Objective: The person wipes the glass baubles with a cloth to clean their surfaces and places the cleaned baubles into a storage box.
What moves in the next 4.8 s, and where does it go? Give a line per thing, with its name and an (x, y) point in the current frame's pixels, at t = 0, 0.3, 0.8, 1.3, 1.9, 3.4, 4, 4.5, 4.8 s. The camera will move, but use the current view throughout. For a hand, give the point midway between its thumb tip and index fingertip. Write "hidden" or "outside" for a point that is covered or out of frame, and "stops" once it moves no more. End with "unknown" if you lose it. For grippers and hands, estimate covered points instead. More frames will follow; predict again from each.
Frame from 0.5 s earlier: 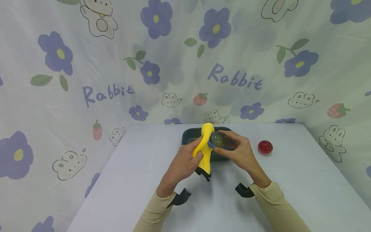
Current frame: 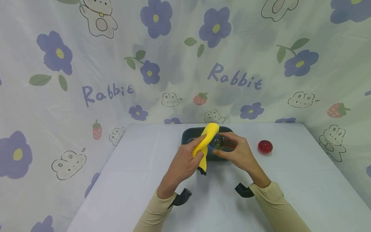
blue glass bauble: (217, 142) (216, 145) (211, 149) (210, 149) (213, 144) (216, 144) (211, 151) (209, 151) (210, 147)
right hand: (210, 144) (207, 147) (204, 152) (205, 151) (207, 146) (209, 146) (202, 153) (203, 152) (205, 149)

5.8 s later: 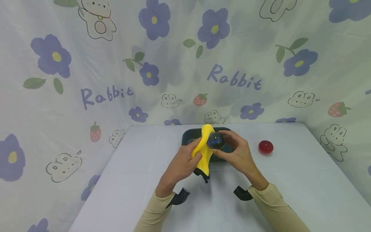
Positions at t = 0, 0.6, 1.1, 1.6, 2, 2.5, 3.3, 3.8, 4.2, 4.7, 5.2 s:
blue glass bauble: (216, 140) (217, 143) (213, 148) (208, 151) (208, 150) (213, 144) (216, 142) (215, 146) (212, 149) (208, 152) (210, 147)
right hand: (210, 142) (209, 144) (205, 149) (200, 154) (203, 152) (207, 146) (210, 144) (208, 148) (203, 152) (202, 154) (205, 150)

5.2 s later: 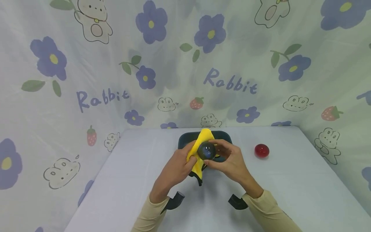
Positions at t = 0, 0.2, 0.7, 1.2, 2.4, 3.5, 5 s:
blue glass bauble: (206, 151) (209, 149) (213, 146) (212, 147) (205, 156) (210, 147) (206, 154)
right hand: (201, 153) (203, 151) (207, 148) (205, 148) (199, 157) (205, 149) (198, 157)

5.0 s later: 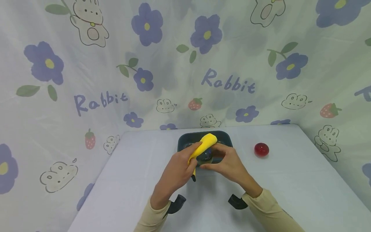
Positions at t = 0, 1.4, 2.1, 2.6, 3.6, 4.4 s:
yellow cloth: (201, 149) (197, 155) (197, 154) (200, 147) (198, 149) (195, 157)
blue glass bauble: (205, 155) (209, 148) (210, 147) (207, 153) (201, 159) (205, 150)
right hand: (196, 158) (203, 150) (204, 148) (200, 154) (195, 160) (201, 152)

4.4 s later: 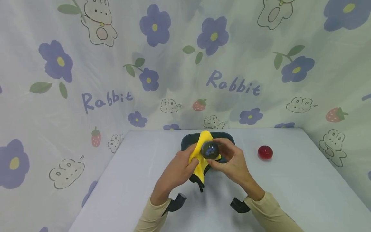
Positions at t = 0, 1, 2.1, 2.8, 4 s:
yellow cloth: (199, 157) (203, 149) (200, 150) (196, 159) (178, 157)
blue glass bauble: (210, 151) (212, 152) (204, 160) (206, 157) (213, 143)
left hand: (193, 153) (195, 154) (192, 153) (190, 154) (164, 148)
right hand: (205, 152) (205, 152) (198, 161) (200, 158) (209, 145)

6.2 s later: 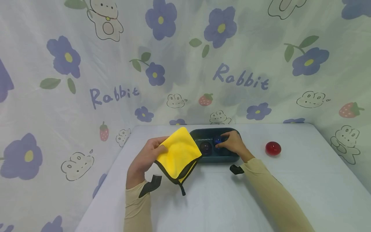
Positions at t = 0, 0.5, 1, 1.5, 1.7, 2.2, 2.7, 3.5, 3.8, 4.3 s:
yellow cloth: (179, 155) (179, 155) (179, 156) (180, 155) (180, 155) (180, 155) (181, 155) (183, 155) (184, 155) (188, 154)
red glass bauble: (273, 148) (273, 148) (273, 148) (273, 148) (273, 148) (273, 148) (272, 149) (267, 149) (261, 147) (248, 143)
left hand: (166, 145) (167, 145) (167, 145) (168, 145) (168, 145) (168, 145) (169, 146) (171, 146) (172, 146) (177, 146)
right hand: (213, 142) (213, 143) (227, 130) (259, 132) (268, 136) (272, 146) (269, 150) (263, 149) (259, 147) (243, 143)

